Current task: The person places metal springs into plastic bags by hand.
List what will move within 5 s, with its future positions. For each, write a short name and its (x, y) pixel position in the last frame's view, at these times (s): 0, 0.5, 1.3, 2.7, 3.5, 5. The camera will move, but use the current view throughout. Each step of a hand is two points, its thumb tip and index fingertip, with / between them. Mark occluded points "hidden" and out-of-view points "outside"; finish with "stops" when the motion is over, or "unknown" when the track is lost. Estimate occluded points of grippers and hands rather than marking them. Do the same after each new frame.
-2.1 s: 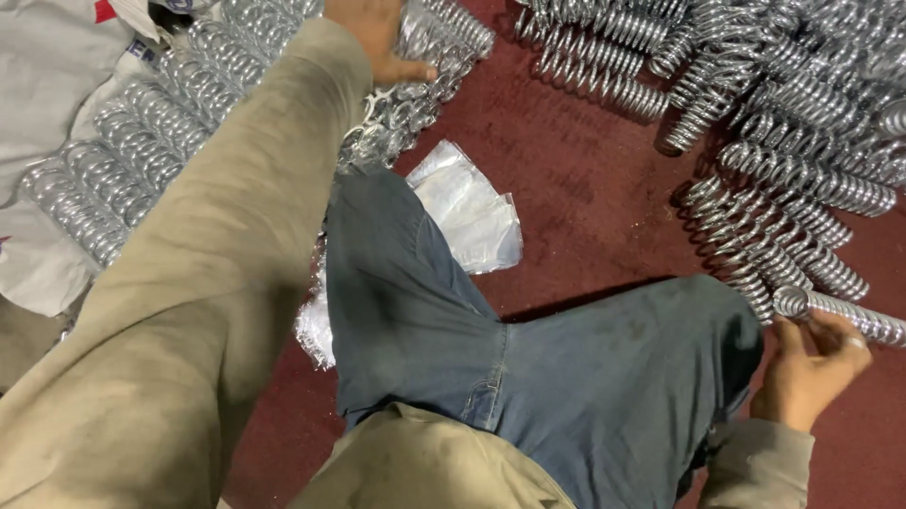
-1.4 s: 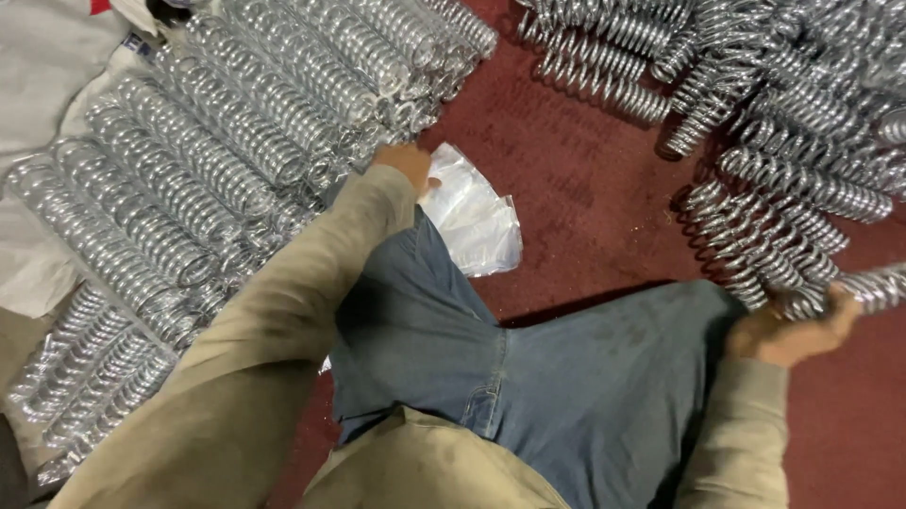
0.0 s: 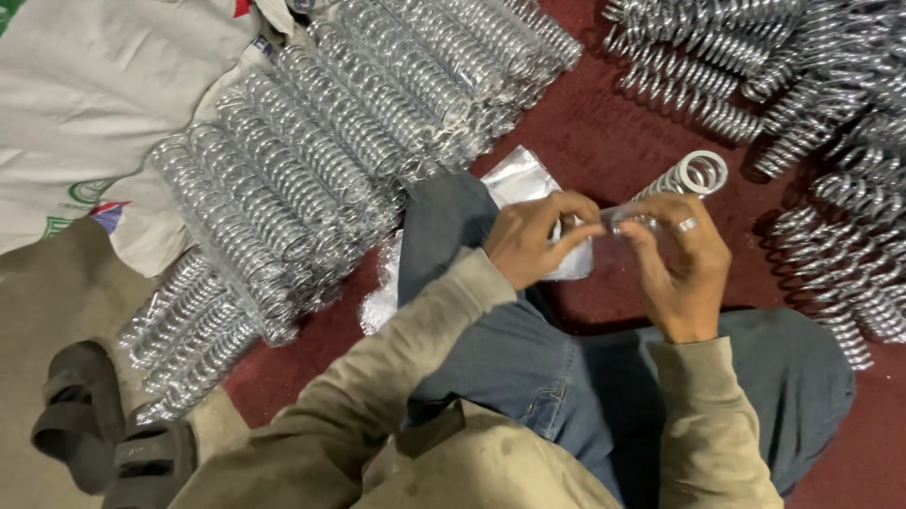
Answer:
chrome coil spring: (677, 184) (677, 184) (677, 184) (649, 188) (659, 287) (270, 136)
clear plastic bag: (612, 221) (593, 366) (718, 170) (653, 179) (654, 287) (270, 136)
left hand: (596, 226)/(582, 205) (605, 300)/(606, 291) (661, 146)/(656, 163) (632, 226)/(623, 194) (691, 303)/(687, 305) (456, 195)/(462, 172)
right hand: (622, 224)/(650, 200) (622, 290)/(631, 295) (708, 154)/(699, 166) (633, 242)/(635, 215) (675, 296)/(702, 268) (791, 277)/(824, 262)

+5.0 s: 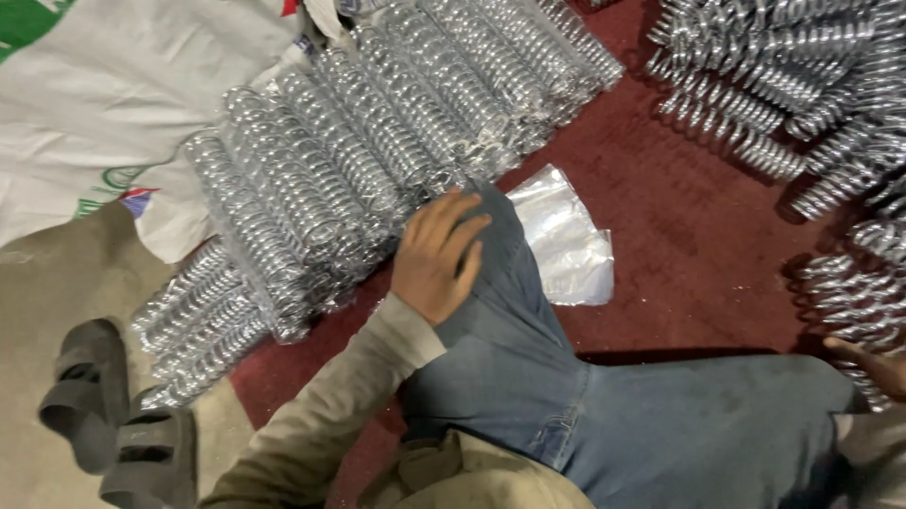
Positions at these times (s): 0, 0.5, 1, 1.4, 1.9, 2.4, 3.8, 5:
chrome coil spring: (864, 304) (870, 310) (771, 227) (737, 229) (738, 235) (738, 235) (697, 224) (604, 253)
clear plastic bag: hidden hidden (568, 203) (636, 190) (631, 378) (613, 351) (702, 211) (604, 245)
left hand: (473, 240)/(481, 217) (533, 189)/(539, 201) (538, 175)/(540, 174) (620, 179)/(642, 155) (645, 300)/(654, 285) (676, 243)/(684, 265) (689, 267)/(666, 235) (609, 281)/(609, 244)
right hand: (819, 344)/(856, 331) (824, 347)/outside (711, 249)/(755, 222) (691, 234)/(785, 186) (681, 283)/(680, 282) (703, 296)/(696, 298) (664, 285)/(682, 258) (625, 348)/(633, 296)

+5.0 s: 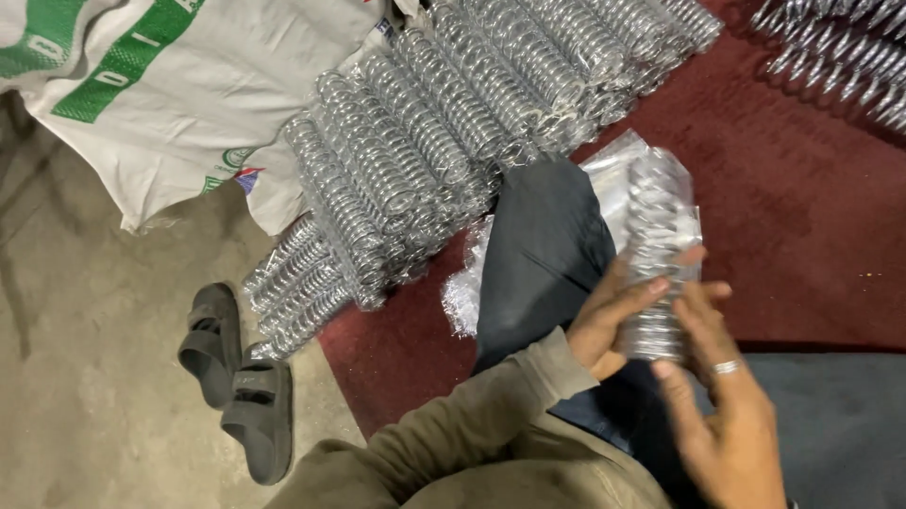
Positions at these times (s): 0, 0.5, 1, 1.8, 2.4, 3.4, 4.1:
chrome coil spring: (655, 257) (317, 146) (338, 171) stops
chrome coil spring: hidden hidden outside outside outside outside (883, 221)
clear plastic bag: (657, 247) (317, 146) (338, 171) stops
clear plastic bag: hidden hidden hidden (699, 135) (886, 385) outside outside
left hand: (665, 288)/(669, 245) (353, 181)/(290, 156) (588, 195)/(589, 188) (631, 143)/(678, 107) (772, 278)/(791, 284) outside (775, 230)/(789, 219)

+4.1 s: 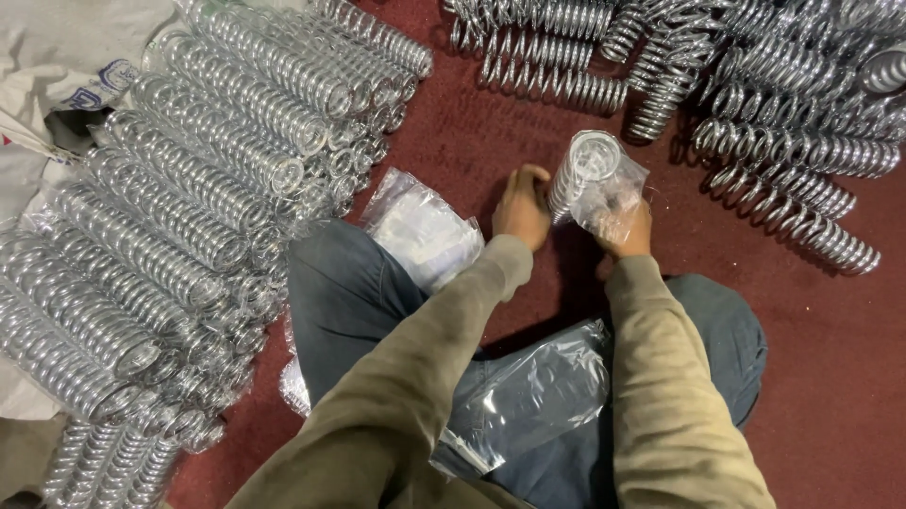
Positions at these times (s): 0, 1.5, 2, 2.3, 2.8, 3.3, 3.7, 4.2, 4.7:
chrome coil spring: (582, 175) (444, 267) (91, 258) (84, 254) (76, 250) stops
chrome coil spring: (796, 222) hidden hidden hidden (598, 173) (564, 202) stops
clear plastic bag: (600, 187) (437, 269) (84, 262) (80, 255) stops
clear plastic bag: (527, 396) (527, 396) (527, 396) (527, 396) (535, 364) (430, 303) (488, 337) (556, 402) (520, 311)
left hand: (541, 196)/(547, 183) (462, 288)/(512, 264) (246, 303)/(216, 268) (231, 287)/(206, 263) (546, 322)/(540, 329) (439, 245)/(442, 243) (352, 290)/(399, 325) (538, 292)/(555, 329) (547, 228)/(558, 225)
right hand: (583, 194)/(582, 183) (646, 284)/(672, 240) unknown

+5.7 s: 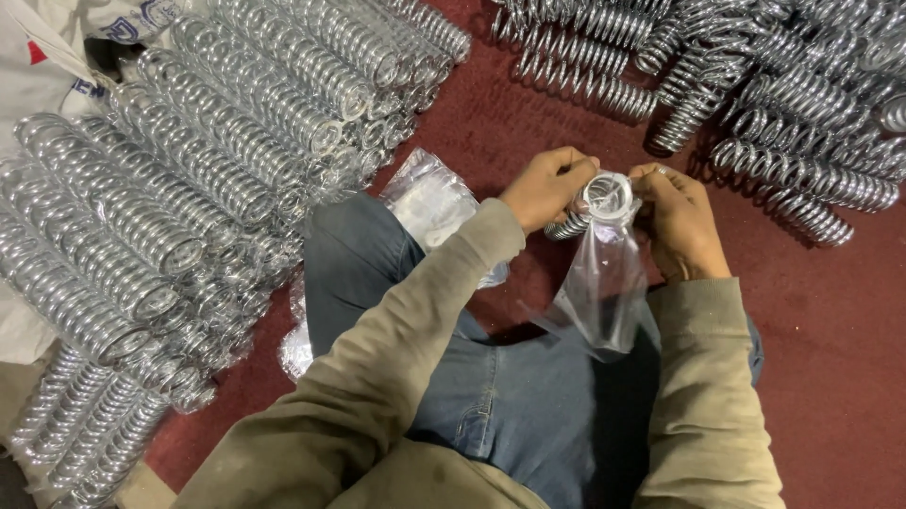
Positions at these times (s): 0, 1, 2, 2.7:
clear plastic bag: (602, 276) (593, 296) (590, 263) (593, 207)
left hand: (596, 169)/(596, 183) (599, 187)/(613, 197) (579, 183)/(579, 198) (564, 246)/(561, 196)
right hand: (633, 183)/(625, 188) (683, 280)/(668, 188) (623, 192)/(609, 197) (582, 244)/(583, 221)

